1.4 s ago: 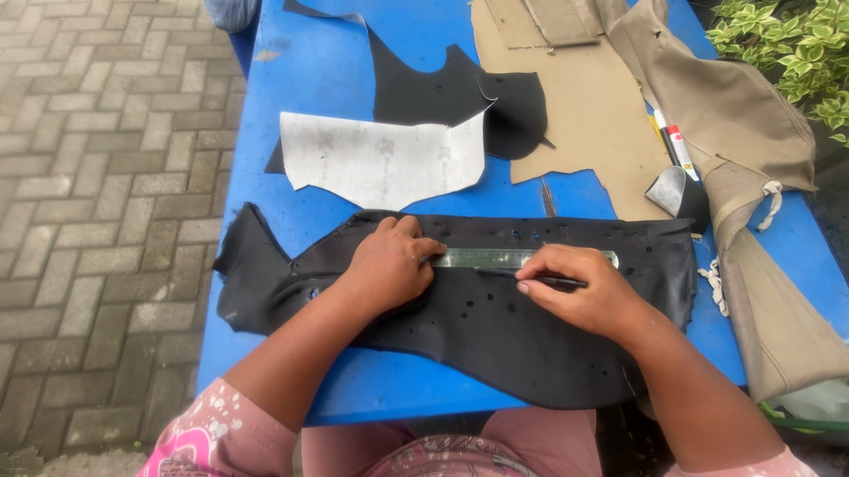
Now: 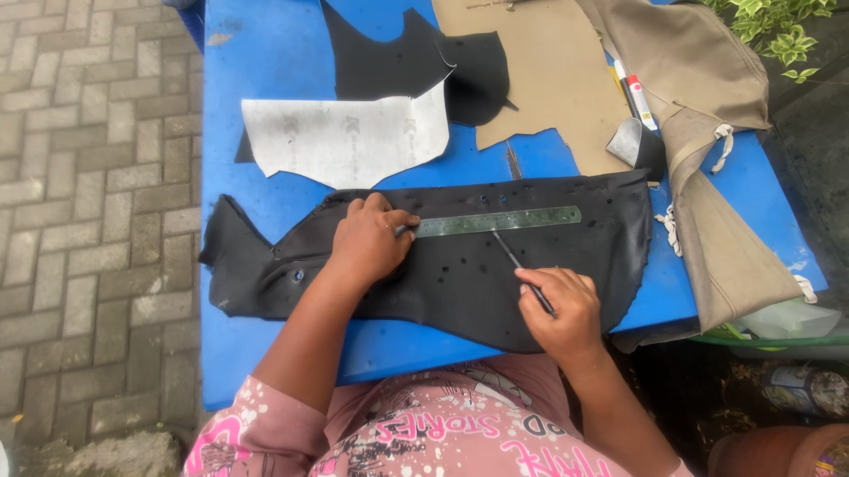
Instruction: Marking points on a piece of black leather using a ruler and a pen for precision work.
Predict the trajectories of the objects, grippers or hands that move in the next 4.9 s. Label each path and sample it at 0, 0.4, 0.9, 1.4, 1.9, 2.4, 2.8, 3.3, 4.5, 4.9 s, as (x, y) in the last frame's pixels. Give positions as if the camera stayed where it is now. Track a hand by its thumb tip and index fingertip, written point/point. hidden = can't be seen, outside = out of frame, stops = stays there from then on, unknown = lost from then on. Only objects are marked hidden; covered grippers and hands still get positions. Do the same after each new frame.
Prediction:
black pen: (523, 272) (606, 265) (473, 282) (584, 267) (500, 278) (554, 266) (596, 263) (540, 270) (574, 269) (468, 250)
right hand: (524, 289)/(518, 277) (604, 276)/(600, 263) (476, 295)/(467, 282) (582, 283)/(579, 268) (501, 293)/(494, 279) (553, 280)/(549, 267) (592, 279)/(589, 264) (540, 285)/(536, 272) (568, 282)/(566, 266) (466, 263)/(462, 249)

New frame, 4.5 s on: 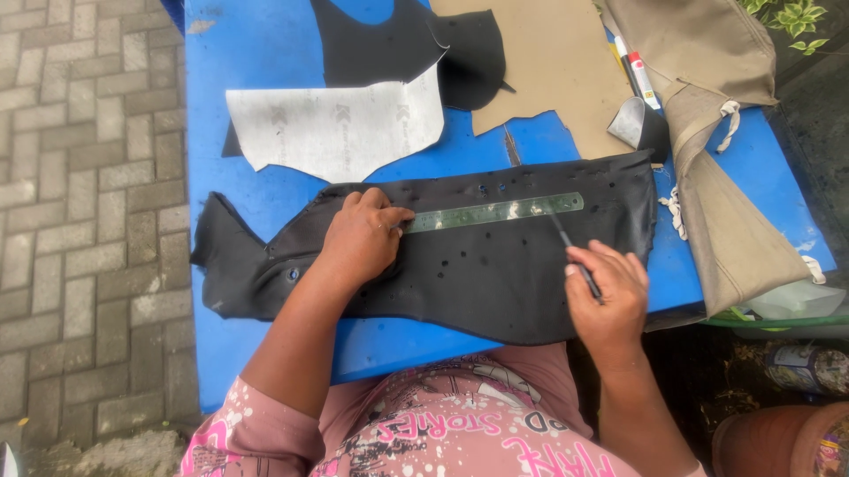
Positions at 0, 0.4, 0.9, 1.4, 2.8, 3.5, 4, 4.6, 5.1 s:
black pen: (576, 257) (465, 241) (595, 226) (570, 234) (541, 262) (476, 278) (574, 260) (518, 269) (519, 260)
left hand: (395, 231)/(404, 218) (397, 231)/(405, 217) (399, 233)/(407, 216) (413, 232)/(417, 216) (382, 233)/(387, 220) stops
right hand: (569, 271)/(567, 254) (463, 254)/(459, 240) (593, 234)/(588, 222) (568, 243)/(565, 231) (542, 277)/(537, 265) (478, 291)/(468, 279) (575, 273)/(571, 260) (520, 284)/(514, 272) (522, 276)/(514, 264)

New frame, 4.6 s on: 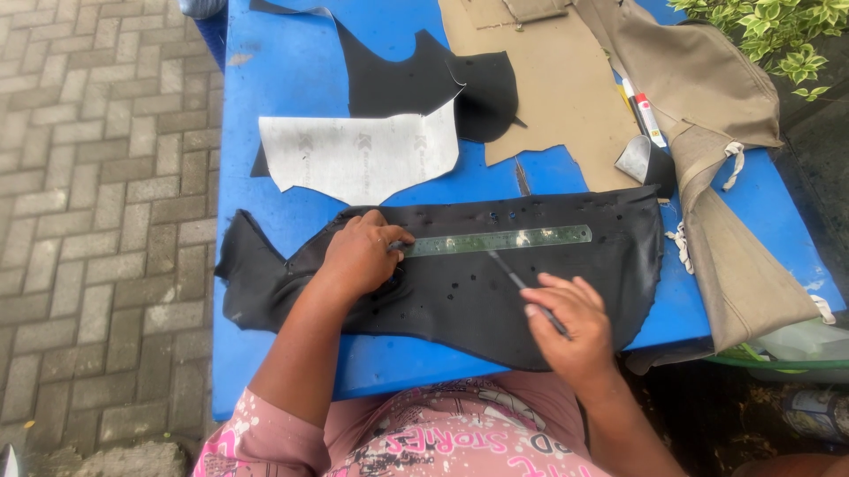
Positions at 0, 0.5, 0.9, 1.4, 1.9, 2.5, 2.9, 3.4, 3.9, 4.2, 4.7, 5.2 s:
black pen: (529, 294) (530, 285) (623, 281) (473, 301) (571, 291) (479, 237) (475, 223) (620, 225) (519, 267) (488, 270) (619, 268) (645, 261)
right hand: (530, 309)/(525, 297) (533, 301)/(526, 289) (626, 290)/(622, 276) (476, 315)/(467, 304) (571, 301)/(566, 287) (480, 242)/(478, 226) (477, 222)/(473, 216) (625, 226)/(622, 216) (513, 271)/(512, 258) (486, 273)/(484, 262) (621, 268)/(619, 261) (646, 261)/(644, 252)

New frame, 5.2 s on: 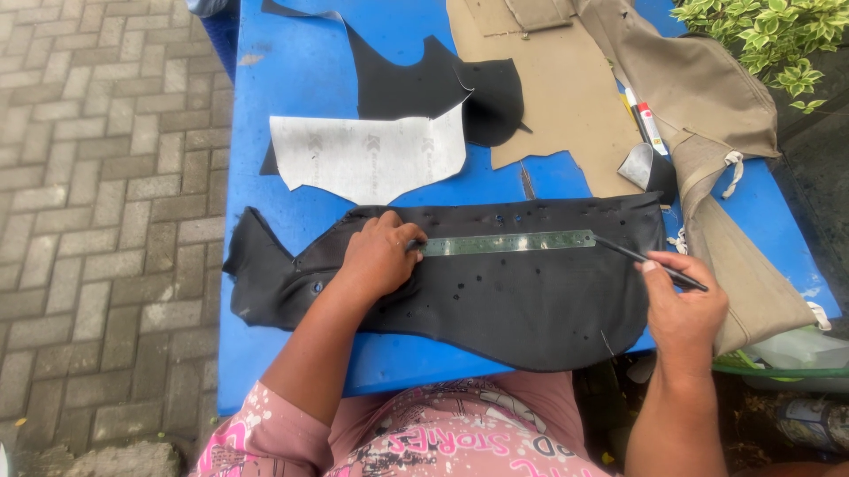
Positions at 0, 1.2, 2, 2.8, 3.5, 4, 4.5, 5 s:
black pen: (650, 262) (645, 244) (511, 242) (563, 270) (596, 272) (614, 278) (520, 277) (663, 273)
right hand: (651, 263)/(649, 253) (650, 241)/(644, 237) (509, 249)/(506, 240) (560, 273)/(559, 263) (597, 278)/(597, 268) (610, 286)/(611, 274) (517, 285)/(516, 275) (665, 276)/(663, 267)

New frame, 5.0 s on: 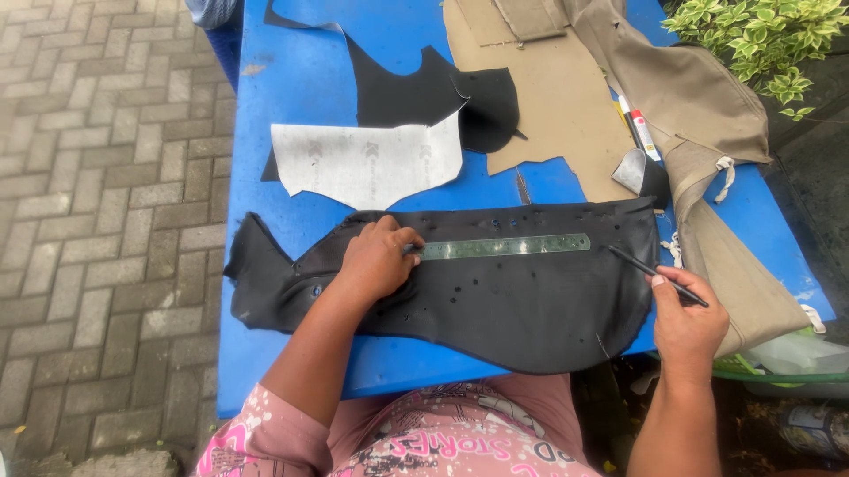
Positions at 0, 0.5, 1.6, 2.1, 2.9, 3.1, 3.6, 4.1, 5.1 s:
black pen: (658, 276) (492, 290) (483, 249) (553, 244) (500, 287) (489, 286) (618, 281) (521, 288) (578, 261)
right hand: (660, 278)/(658, 269) (493, 298)/(491, 286) (482, 252)/(478, 242) (549, 246)/(546, 236) (499, 295)/(498, 285) (490, 293)/(487, 282) (619, 285)/(618, 274) (522, 295)/(521, 285) (577, 265)/(578, 256)

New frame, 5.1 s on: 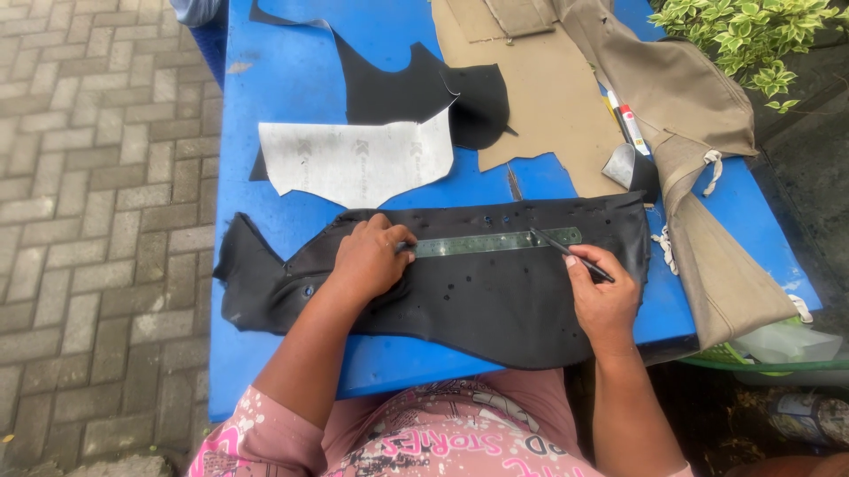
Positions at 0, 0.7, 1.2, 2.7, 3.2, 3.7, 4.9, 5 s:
black pen: (572, 254) (463, 257) (584, 251) (639, 273) (532, 277) (624, 271) (620, 272) (562, 279)
right hand: (571, 258)/(572, 249) (462, 264)/(460, 254) (575, 252)/(573, 241) (641, 277)/(641, 268) (535, 286)/(532, 273) (623, 273)/(627, 265) (613, 278)/(615, 267) (562, 285)/(561, 277)

